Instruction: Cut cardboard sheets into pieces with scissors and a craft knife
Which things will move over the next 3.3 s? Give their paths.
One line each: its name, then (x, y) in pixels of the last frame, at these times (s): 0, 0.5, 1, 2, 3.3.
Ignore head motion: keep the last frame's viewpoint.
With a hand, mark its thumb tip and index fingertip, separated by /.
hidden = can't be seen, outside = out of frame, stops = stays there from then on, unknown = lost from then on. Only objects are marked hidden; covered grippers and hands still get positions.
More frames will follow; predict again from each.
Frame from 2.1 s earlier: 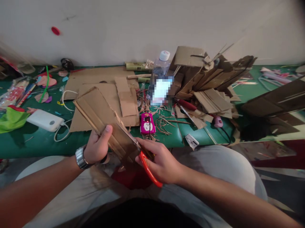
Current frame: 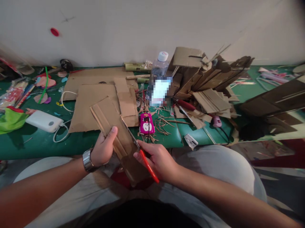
red and yellow scissors: (141, 151) (142, 151) (142, 151) (141, 149) (147, 141)
creased cardboard strip: (117, 139) (120, 142) (122, 143) (120, 141) (125, 147)
left hand: (115, 125)/(120, 125) (121, 129)/(125, 129) (122, 130)/(128, 130) (121, 128)/(126, 126) (124, 132)/(130, 129)
right hand: (131, 155)/(132, 153) (131, 153)/(136, 154) (132, 153)/(137, 154) (132, 150)/(134, 145) (137, 144)/(138, 139)

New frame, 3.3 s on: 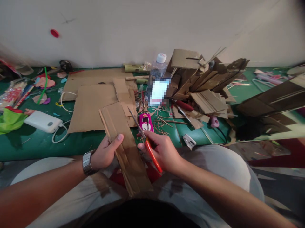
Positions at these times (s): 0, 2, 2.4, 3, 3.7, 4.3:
red and yellow scissors: (145, 141) (164, 131) stops
creased cardboard strip: (124, 147) (100, 121) (98, 119) (93, 116) (93, 111) (101, 122)
plain cardboard strip: hidden (115, 100) (118, 107) (127, 110) (123, 106) (118, 120)
left hand: (123, 132)/(129, 129) (104, 115)/(110, 114) unknown
right hand: (136, 143)/(137, 139) (137, 136)/(136, 134) (133, 139)/(134, 139) (132, 139)/(131, 141) (130, 139)/(128, 133) (125, 141)/(125, 124)

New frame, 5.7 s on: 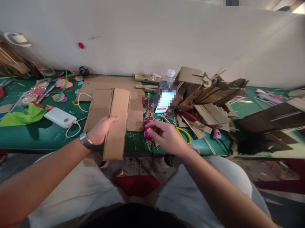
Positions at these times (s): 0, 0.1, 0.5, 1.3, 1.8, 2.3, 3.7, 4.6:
red and yellow scissors: (181, 132) (179, 132) (174, 132) (186, 130) (155, 150) (146, 154) (172, 120) (194, 117)
creased cardboard strip: (110, 111) (110, 111) (108, 110) (105, 108) (122, 125) (126, 135) (124, 118) (144, 121)
plain cardboard strip: (117, 124) (114, 122) (103, 109) (114, 105) stops
left hand: (121, 118)/(126, 120) (115, 116)/(123, 117) (106, 104)/(109, 103) (109, 107)/(107, 107) (124, 126)/(121, 123) (127, 137)/(121, 130) (115, 121)/(115, 112) unknown
right hand: (149, 129)/(146, 128) (155, 126)/(153, 126) (174, 135)/(174, 124) (181, 134)/(172, 121) (156, 158)/(143, 148) (145, 159)/(142, 156) (165, 125)/(169, 119) (178, 114)/(191, 114)

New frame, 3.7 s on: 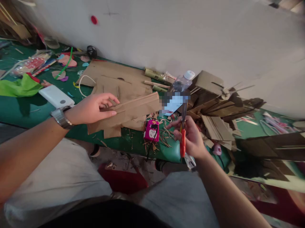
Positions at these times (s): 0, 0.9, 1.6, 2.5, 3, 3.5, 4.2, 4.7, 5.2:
red and yellow scissors: (183, 130) (210, 131) (181, 150) (166, 148) (165, 147) (160, 148) (148, 148) stops
creased cardboard strip: (126, 113) (148, 122) (141, 93) (147, 116) (147, 116) (147, 117) (140, 104) (143, 109) (142, 108)
right hand: (171, 132)/(176, 126) (189, 123)/(203, 126) (172, 144)/(169, 139) (155, 146)/(150, 145) (155, 144)/(149, 146) (147, 148)/(143, 145) (140, 143)/(139, 133) (143, 144)/(141, 131) (141, 140)/(139, 130)

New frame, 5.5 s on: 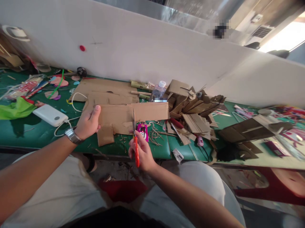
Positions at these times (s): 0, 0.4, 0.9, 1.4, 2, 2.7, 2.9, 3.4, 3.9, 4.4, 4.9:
red and yellow scissors: (136, 141) (135, 139) (135, 138) (131, 132) (134, 131) (133, 128) stops
creased cardboard strip: (129, 113) (128, 112) (128, 111) (122, 107) (124, 111) (123, 109) (121, 109) (121, 110) (119, 110) (118, 111) (118, 113)
left hand: (100, 105)/(98, 119) (100, 104)/(95, 118) (101, 104)/(96, 120) (95, 102)/(90, 120) (100, 106)/(93, 123) (97, 104)/(92, 123) (96, 104)/(91, 124) (97, 104)/(93, 123) (97, 105)/(91, 124) (94, 104)/(88, 124) (96, 107)/(89, 126)
right hand: (130, 139)/(130, 133) (128, 138)/(129, 133) (129, 138)/(129, 133) (123, 132)/(122, 128) (124, 129)/(125, 126) (122, 124)/(124, 125) (122, 123)/(123, 127) (122, 123)/(126, 128) (122, 124)/(126, 130) (121, 125)/(122, 127) (122, 123)/(126, 132)

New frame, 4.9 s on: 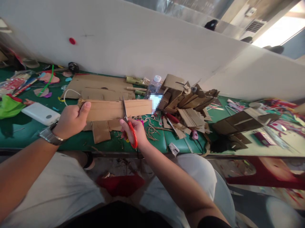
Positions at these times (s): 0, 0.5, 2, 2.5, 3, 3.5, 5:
red and yellow scissors: (129, 124) (128, 123) (151, 121) (150, 124) (156, 116) (145, 126) (138, 131)
creased cardboard strip: (113, 110) (107, 110) (108, 109) (104, 110) (106, 115) (118, 126) (116, 130)
short cardboard piece: hidden hidden (134, 117) (135, 117) (136, 118) (130, 135) (128, 139)
left hand: (89, 104)/(83, 123) (88, 101)/(83, 121) (104, 117)/(107, 112) (109, 125)/(116, 112) (111, 119)/(118, 118) (124, 140)/(123, 141) (123, 144)/(126, 141)
right hand: (117, 119)/(122, 128) (117, 120)/(122, 126) (141, 121)/(145, 116) (147, 125)/(147, 117) (152, 115)/(151, 109) (144, 126)/(140, 122) (141, 128)/(134, 125)

